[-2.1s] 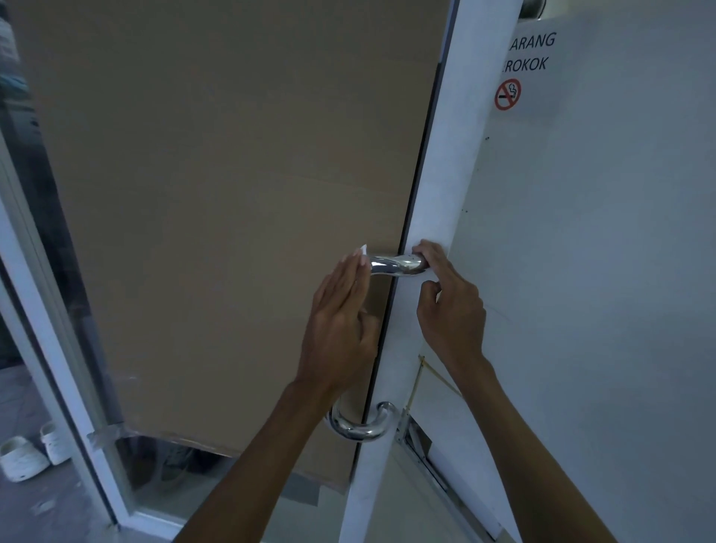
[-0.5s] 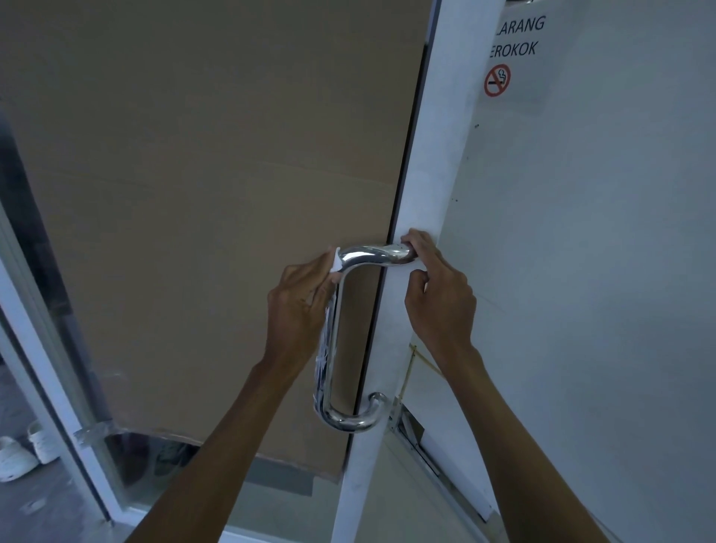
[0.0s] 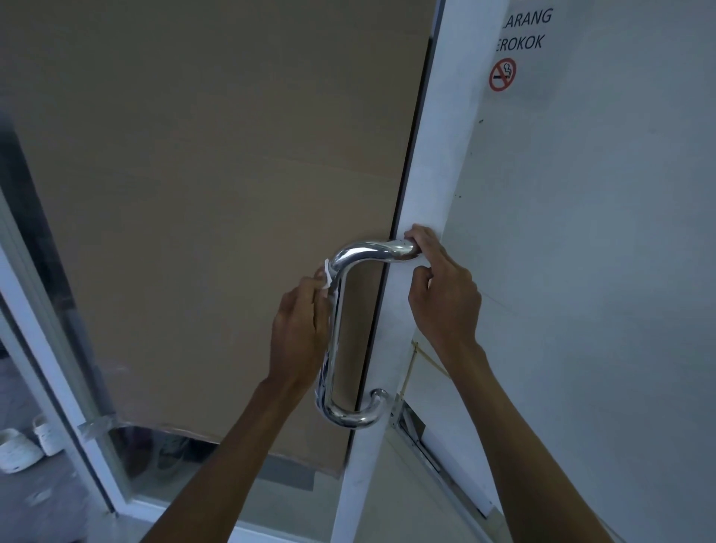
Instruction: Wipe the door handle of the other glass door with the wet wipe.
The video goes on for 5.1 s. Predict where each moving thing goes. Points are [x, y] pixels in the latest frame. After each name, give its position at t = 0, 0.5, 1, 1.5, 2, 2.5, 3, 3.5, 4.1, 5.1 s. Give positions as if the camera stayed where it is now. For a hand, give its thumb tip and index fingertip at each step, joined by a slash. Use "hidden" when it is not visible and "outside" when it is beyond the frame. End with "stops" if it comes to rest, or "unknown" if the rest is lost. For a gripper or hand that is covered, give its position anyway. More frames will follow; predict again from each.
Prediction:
white folded wet wipe: [328, 274] [326, 304] [341, 302] [339, 268] [327, 304] [328, 294] [335, 299] [327, 315] [325, 284] [329, 269]
left hand: [318, 291]/[326, 289] [313, 300]/[322, 306] [304, 298]/[319, 295] [310, 284]/[327, 273] [308, 286]/[325, 277] stops
right hand: [429, 273]/[410, 233] [407, 284]/[395, 254] [361, 307]/[352, 293] [364, 273]/[346, 266] [363, 304]/[329, 295] [368, 299]/[331, 288] [368, 306]/[337, 293] [372, 310]/[333, 304] [361, 289]/[325, 275] [363, 280]/[330, 265]

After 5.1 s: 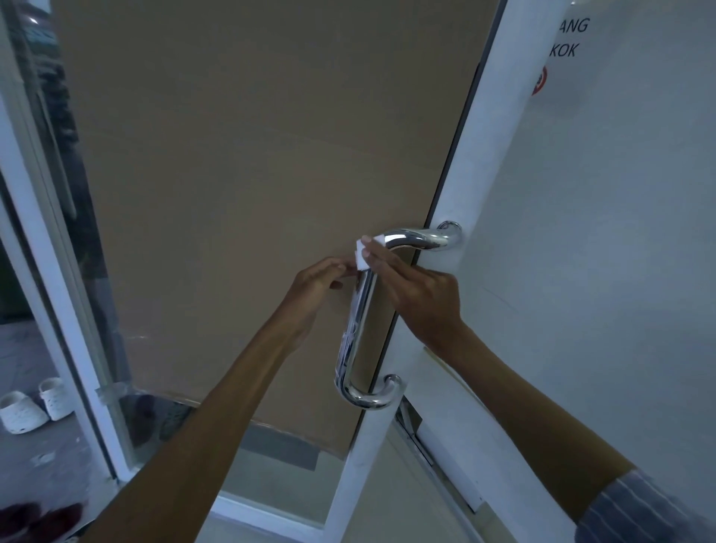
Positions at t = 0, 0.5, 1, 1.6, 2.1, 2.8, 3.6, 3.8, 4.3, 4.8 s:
white folded wet wipe: [367, 252] [423, 232] [447, 229] [448, 225] [438, 225] [436, 226] [427, 225] [437, 226] [429, 225] [407, 220]
left hand: [340, 267]/[361, 262] [354, 255]/[364, 254] [393, 236]/[393, 228] [393, 233]/[393, 229] [394, 233]/[390, 230] [394, 234]/[388, 232] [393, 233]/[387, 233] [393, 233]/[388, 233] [393, 234]/[386, 233] [401, 226]/[400, 211]
right hand: [397, 265]/[369, 248] [447, 245]/[439, 224] [470, 234]/[458, 217] [470, 224]/[449, 218] [456, 206]/[441, 224] [445, 211]/[437, 226] [450, 218]/[441, 234] [449, 213]/[438, 230] [441, 217]/[438, 235] [427, 218]/[413, 224]

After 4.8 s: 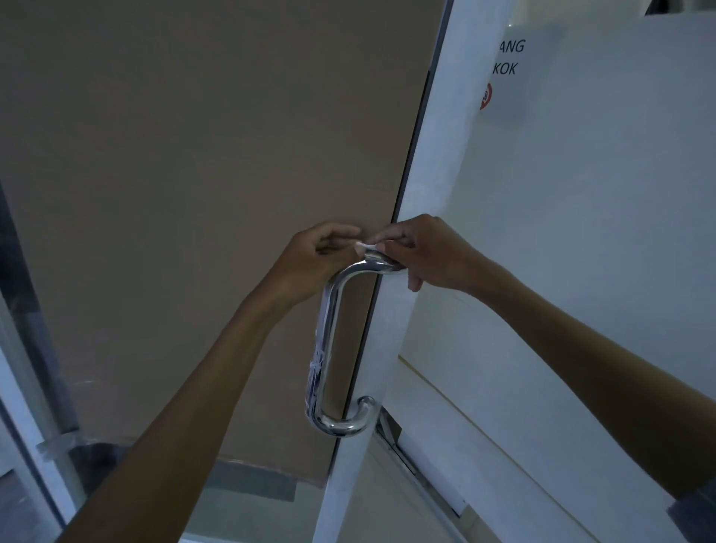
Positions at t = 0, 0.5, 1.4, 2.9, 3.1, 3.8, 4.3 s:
white folded wet wipe: [366, 245] [361, 247] [354, 246] [334, 260] [333, 263] [331, 273] [330, 272]
left hand: [360, 251]/[359, 235] [365, 246]/[370, 252] [341, 245]/[362, 244] [320, 278]/[335, 247] [320, 285]/[333, 253] [305, 296]/[329, 265] [309, 301]/[330, 263]
right hand: [385, 242]/[373, 249] [387, 265]/[390, 241] [390, 249]/[394, 240] [393, 247]/[394, 244] [392, 245]/[392, 244] stops

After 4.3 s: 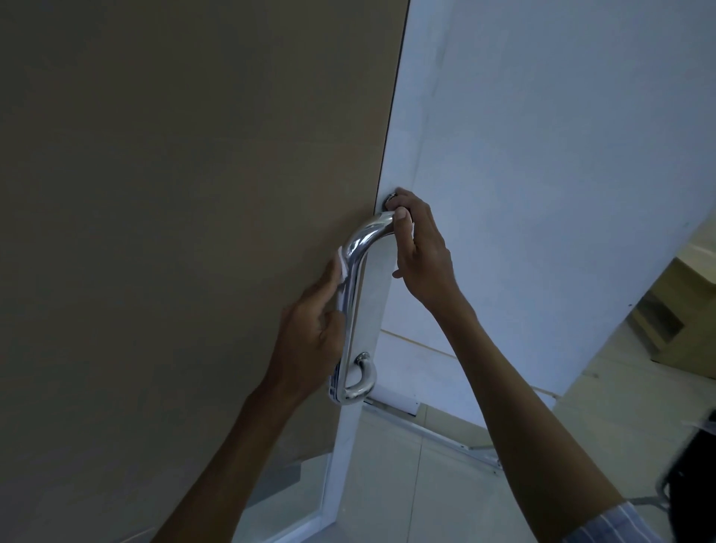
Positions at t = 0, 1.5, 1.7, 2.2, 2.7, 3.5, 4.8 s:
white folded wet wipe: [341, 266] [334, 283] [333, 283] [331, 295] [330, 295] [342, 271] [387, 224]
left hand: [329, 308]/[336, 255] [332, 283]/[348, 301] [321, 278]/[348, 285] [324, 291]/[344, 303] [319, 279]/[347, 289] [368, 316]/[339, 265] [361, 226]/[360, 200]
right hand: [405, 209]/[390, 208] [403, 210]/[393, 202] [404, 212]/[394, 203] [404, 210]/[392, 202] [405, 209]/[390, 204] [405, 209]/[392, 201] [393, 262]/[388, 227]

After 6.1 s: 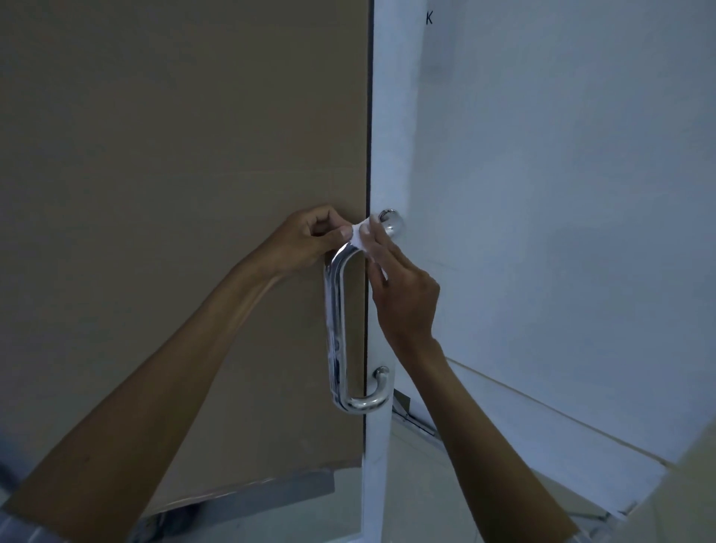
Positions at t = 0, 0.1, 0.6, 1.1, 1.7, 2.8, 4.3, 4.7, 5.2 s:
white folded wet wipe: [361, 234] [353, 245] [333, 297] [331, 309] [333, 309] [376, 252] [342, 312] [343, 325] [344, 342]
right hand: [372, 252]/[367, 227] [367, 264]/[357, 240] [359, 295]/[322, 292] [359, 299]/[326, 303] [357, 314]/[338, 301] [382, 254]/[381, 256] [343, 327]/[341, 311] [344, 340]/[339, 327] [351, 348]/[346, 375]

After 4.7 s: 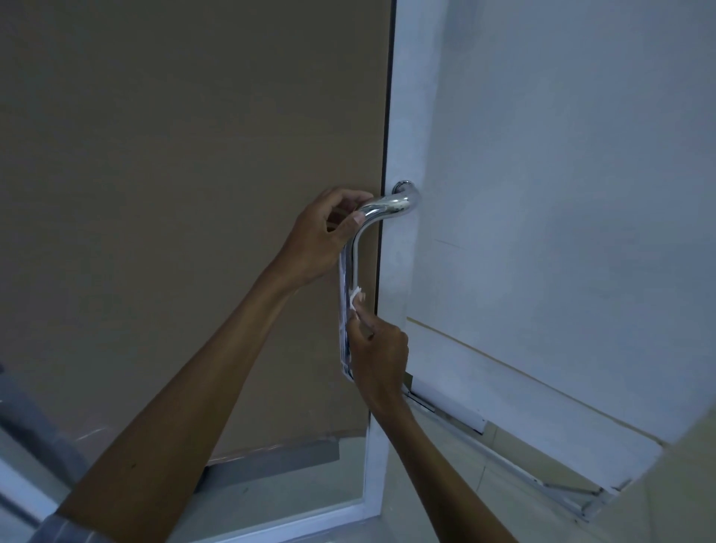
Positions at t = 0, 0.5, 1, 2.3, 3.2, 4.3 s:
white folded wet wipe: [356, 298] [357, 314] [364, 244] [355, 277] [356, 327] [367, 373]
left hand: [362, 216]/[371, 203] [360, 213]/[369, 201] [359, 214]/[369, 201] [360, 214]/[354, 215] stops
right hand: [356, 312]/[351, 300] [363, 321]/[359, 346] [370, 252]/[353, 273] [353, 294]/[356, 275] [364, 336]/[352, 335] [368, 396]/[366, 374]

